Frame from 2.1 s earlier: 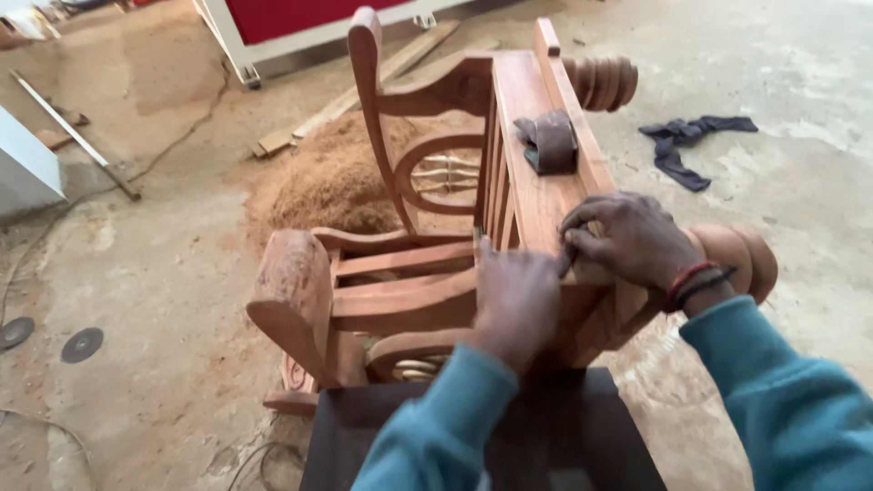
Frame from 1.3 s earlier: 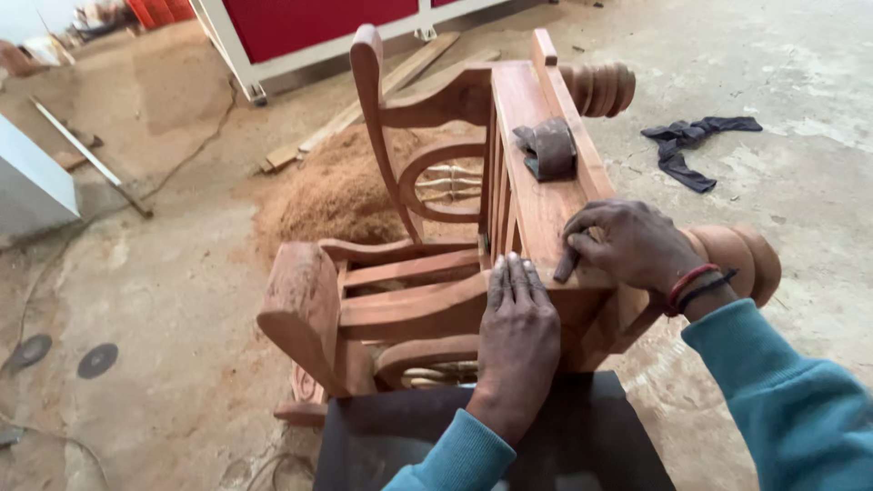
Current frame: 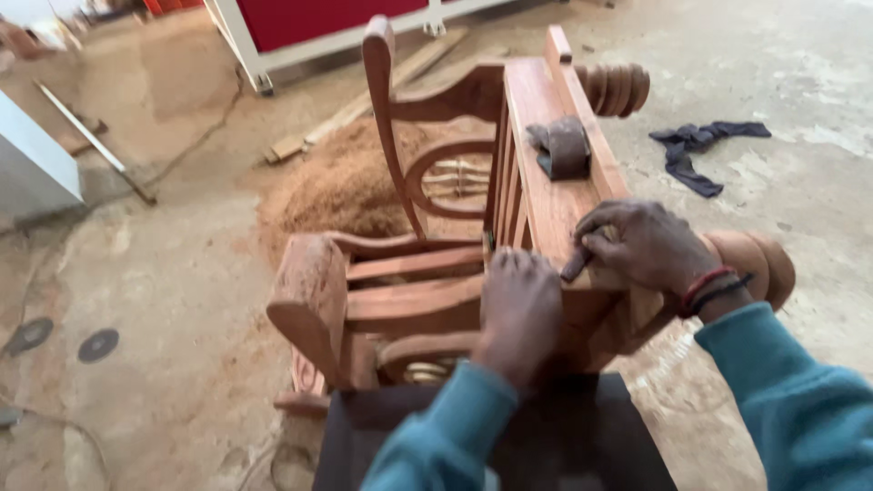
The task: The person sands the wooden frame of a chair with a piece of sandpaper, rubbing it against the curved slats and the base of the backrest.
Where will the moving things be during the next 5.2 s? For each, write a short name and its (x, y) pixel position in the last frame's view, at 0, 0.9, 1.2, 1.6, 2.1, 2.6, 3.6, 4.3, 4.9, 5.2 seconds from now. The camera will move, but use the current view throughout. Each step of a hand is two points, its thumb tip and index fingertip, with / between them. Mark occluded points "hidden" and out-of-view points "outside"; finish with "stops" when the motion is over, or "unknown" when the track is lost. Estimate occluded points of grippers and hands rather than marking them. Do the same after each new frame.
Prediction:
small folded piece of sandpaper: hidden (515, 257) (507, 254) (496, 250) hidden hidden hidden (500, 260) (512, 261) (518, 261)
left hand: (540, 295)/(535, 269) (542, 290)/(535, 252) (523, 287)/(516, 250) (521, 292)/(517, 254) (550, 295)/(542, 260) (530, 299)/(526, 276) (504, 281)/(509, 247) (487, 285)/(504, 250) (533, 267)/(529, 271) (529, 273)/(532, 263)

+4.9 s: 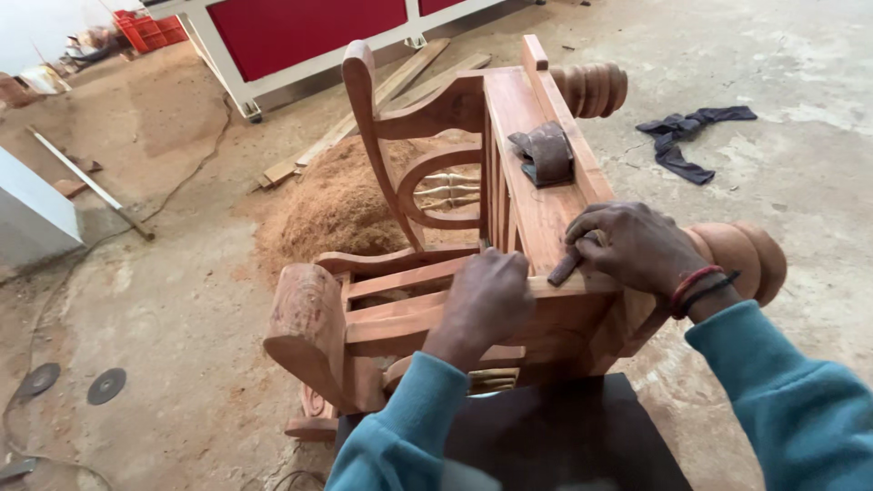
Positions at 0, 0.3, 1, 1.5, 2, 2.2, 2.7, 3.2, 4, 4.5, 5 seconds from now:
small folded piece of sandpaper: (496, 272) (502, 272) (514, 270) (485, 261) (484, 260) (513, 261) (479, 262) (484, 261) (481, 264) (500, 270) (549, 288)
left hand: (518, 276)/(515, 280) (514, 283)/(517, 272) (509, 276)/(510, 281) (501, 273)/(494, 276) (487, 277)/(479, 282) (503, 278)/(502, 281) (489, 276)/(482, 279) (491, 278)/(481, 281) (489, 278)/(475, 284) (507, 279)/(502, 283) (521, 284)/(524, 291)

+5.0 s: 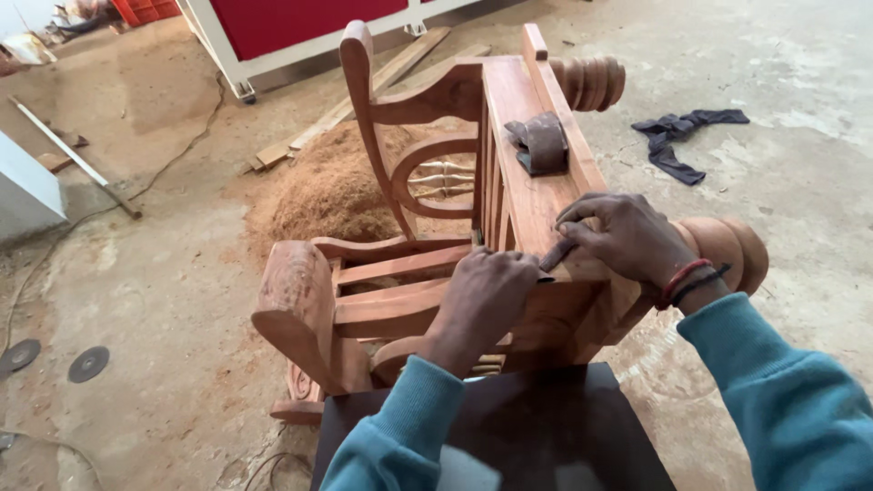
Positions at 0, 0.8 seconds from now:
left hand: (514, 272)/(517, 280) (521, 279)/(529, 261)

